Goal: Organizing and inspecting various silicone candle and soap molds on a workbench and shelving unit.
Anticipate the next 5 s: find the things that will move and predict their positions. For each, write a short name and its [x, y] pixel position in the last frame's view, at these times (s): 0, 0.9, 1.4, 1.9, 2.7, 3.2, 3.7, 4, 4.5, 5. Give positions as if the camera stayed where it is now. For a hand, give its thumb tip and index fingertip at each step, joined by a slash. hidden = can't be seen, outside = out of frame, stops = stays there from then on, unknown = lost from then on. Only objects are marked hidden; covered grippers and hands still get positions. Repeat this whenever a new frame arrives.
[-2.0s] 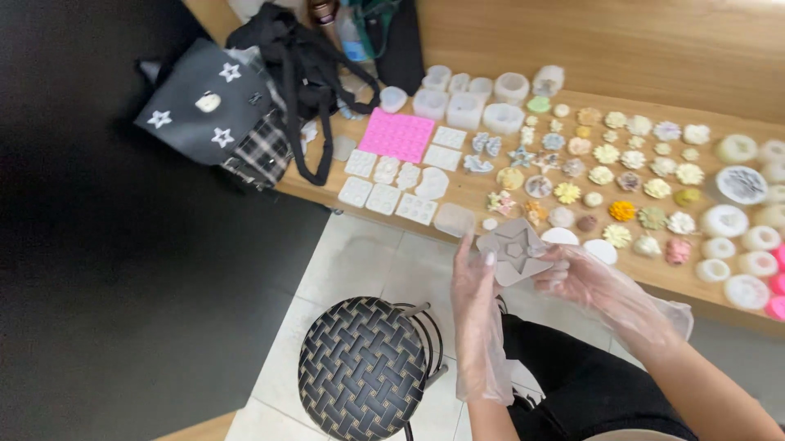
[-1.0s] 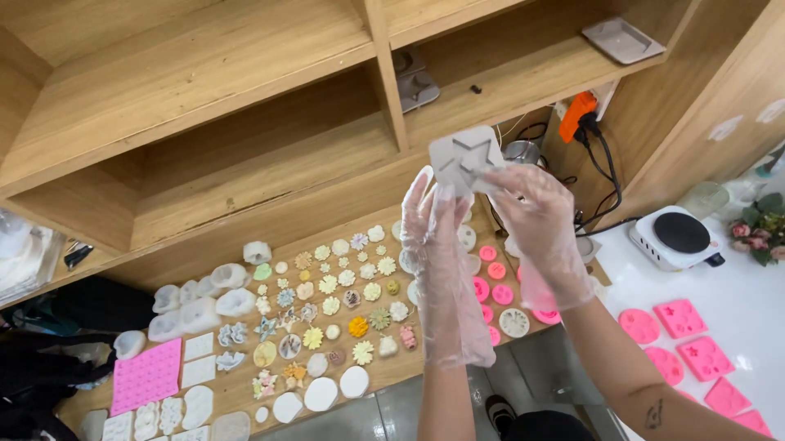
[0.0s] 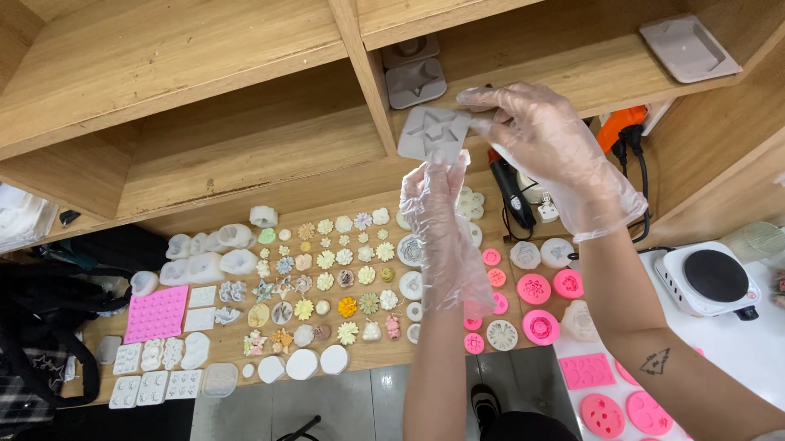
gray star silicone mold: [433, 135] [422, 122] [425, 122] hidden hidden hidden hidden hidden hidden hidden
left hand: [438, 158]/[437, 164] [435, 143]/[439, 148] [435, 148]/[439, 151] [340, 310]/[357, 313] outside [81, 385]/[55, 420] outside outside outside outside
right hand: [483, 136]/[465, 108] [456, 147]/[448, 110] [457, 150]/[447, 111] [358, 271]/[357, 249] [122, 435]/[133, 427] [112, 324]/[109, 324] [47, 375]/[46, 343] [68, 383]/[56, 365] [97, 381]/[91, 376] [100, 413]/[113, 417]

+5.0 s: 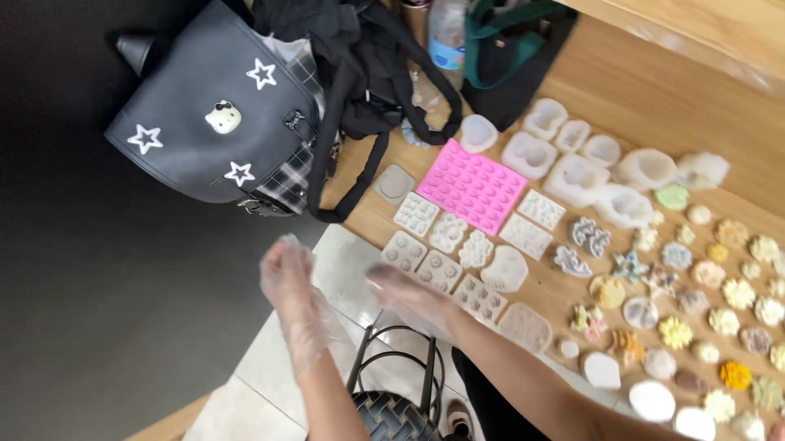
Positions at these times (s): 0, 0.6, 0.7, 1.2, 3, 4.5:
left hand: [293, 240]/[286, 241] outside outside outside outside outside
right hand: [369, 274]/[368, 280] outside outside outside unknown

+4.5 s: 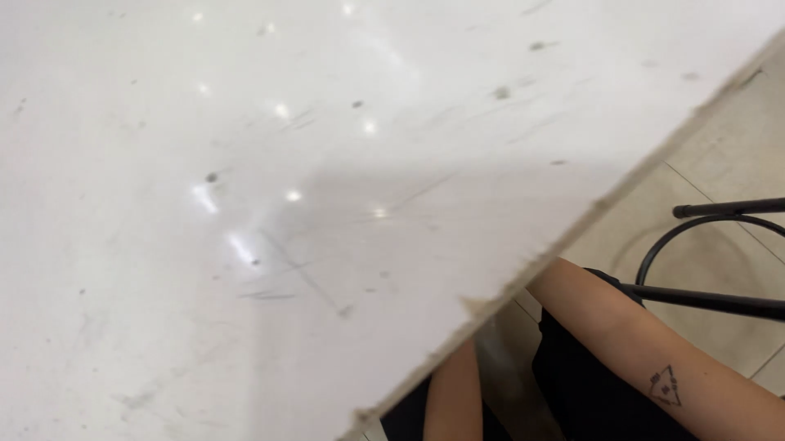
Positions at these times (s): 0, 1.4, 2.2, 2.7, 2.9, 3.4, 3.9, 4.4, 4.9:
crumpled white paper scrap: hidden [461, 249] [446, 305] [439, 237] [417, 203] [419, 208] [422, 201] stops
clear plastic trash bag: hidden [447, 240] [453, 303] [436, 223] [422, 197] [423, 200] stops
left hand: [418, 237]/[422, 237] [451, 252]/[457, 255] [455, 324]/[458, 325] [455, 249]/[447, 239] [436, 214]/[432, 208] [424, 233]/[421, 225] [433, 250]/[422, 249] [446, 278]/[441, 277] [447, 287]/[442, 285]
right hand: [442, 236]/[436, 227] [467, 227]/[460, 222] [438, 259]/[424, 230] [431, 173]/[435, 178] [418, 165]/[417, 160] [471, 243]/[469, 233] [464, 236]/[463, 230] stops

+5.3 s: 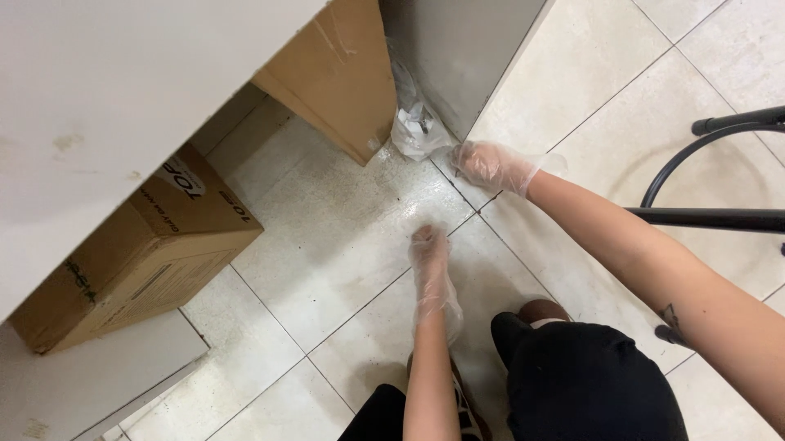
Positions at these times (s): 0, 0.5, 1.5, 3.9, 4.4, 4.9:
tiny gray debris scrap: [456, 170] [453, 174] [418, 113] hidden hidden hidden
left hand: [442, 225]/[433, 226] [446, 232]/[439, 230] [444, 233]/[438, 228] outside unknown
right hand: [460, 169]/[456, 156] [458, 175]/[462, 167] [434, 107]/[428, 100] unknown

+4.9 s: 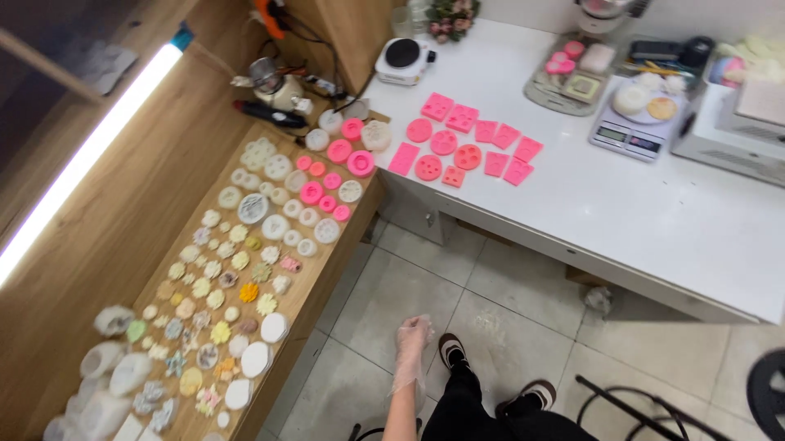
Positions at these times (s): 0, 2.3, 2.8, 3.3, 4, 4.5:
gray square mold with round cavity: [357, 109] [377, 111] [334, 166] [246, 281] [256, 230] [105, 11]
left hand: [427, 319]/[427, 319] [272, 191]/[239, 165] [238, 218]/[235, 220] [223, 294]/[220, 298] [236, 248]/[234, 246] [236, 165]/[234, 166]
right hand: [754, 432]/[750, 414] [380, 105]/[385, 117] [315, 102]/[325, 97] [247, 252]/[243, 239] [291, 225]/[269, 215] [122, 11]/[110, 1]

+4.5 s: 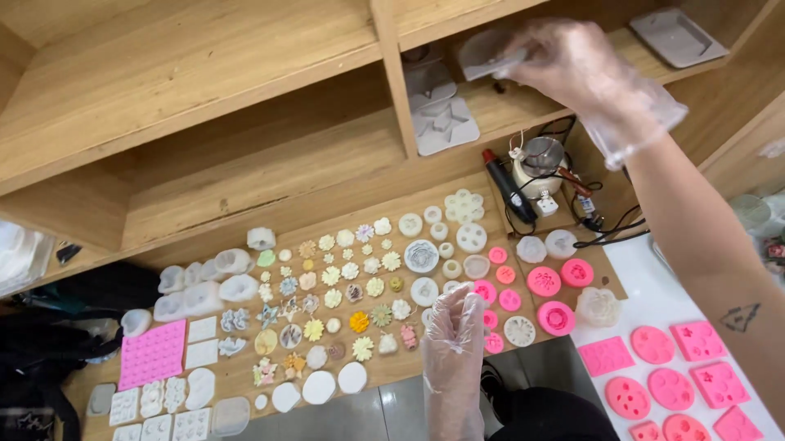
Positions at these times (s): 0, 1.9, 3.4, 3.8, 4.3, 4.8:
small gray-green rounded square mold: [101, 399] [101, 399] [101, 399] [101, 399] [148, 385] [194, 370]
left hand: [477, 302]/[470, 288] outside outside [109, 416]/[105, 412] unknown
right hand: [511, 80]/[507, 62] [435, 349]/[428, 335] [233, 390]/[239, 384] [208, 390]/[216, 387] [228, 396]/[235, 395] [277, 404]/[287, 390]

